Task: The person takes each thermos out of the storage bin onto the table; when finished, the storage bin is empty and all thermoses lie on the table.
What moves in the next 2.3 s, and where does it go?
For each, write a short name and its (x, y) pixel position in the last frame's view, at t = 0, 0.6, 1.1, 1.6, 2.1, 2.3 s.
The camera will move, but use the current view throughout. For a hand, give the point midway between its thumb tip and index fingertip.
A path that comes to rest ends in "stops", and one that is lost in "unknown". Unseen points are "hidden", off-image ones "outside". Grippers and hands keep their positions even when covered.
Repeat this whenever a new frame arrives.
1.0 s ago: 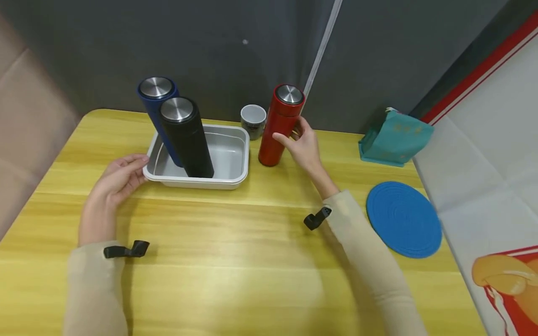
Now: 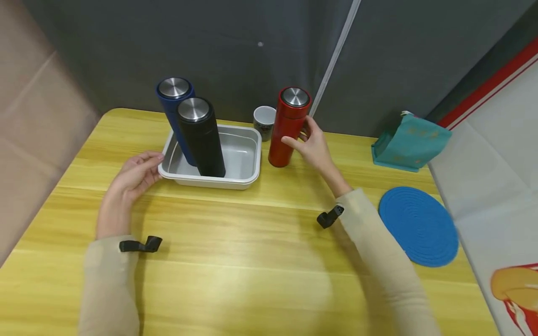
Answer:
right hand: (289, 125) (293, 126) (302, 129) (313, 135) (281, 146) (266, 145)

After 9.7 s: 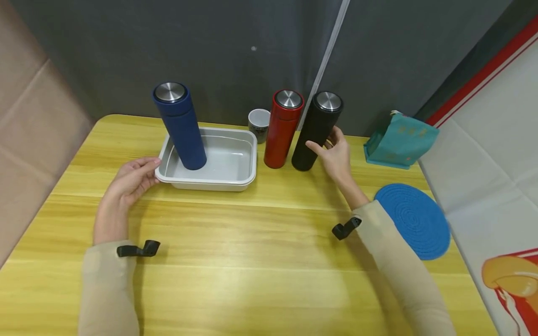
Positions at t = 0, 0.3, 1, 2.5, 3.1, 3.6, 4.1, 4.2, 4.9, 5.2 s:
right hand: (316, 132) (314, 131) (314, 131) (320, 153) (293, 155) (262, 149) (233, 146) (227, 145) (196, 122) (188, 114)

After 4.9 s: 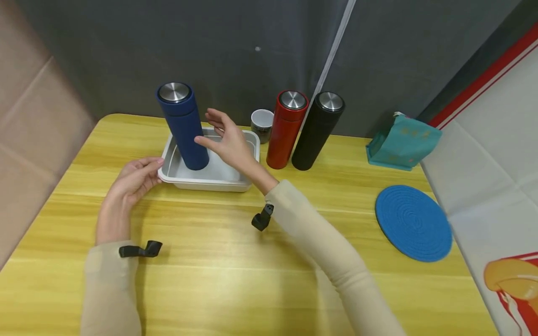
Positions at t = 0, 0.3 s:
right hand: (200, 123) (192, 114)

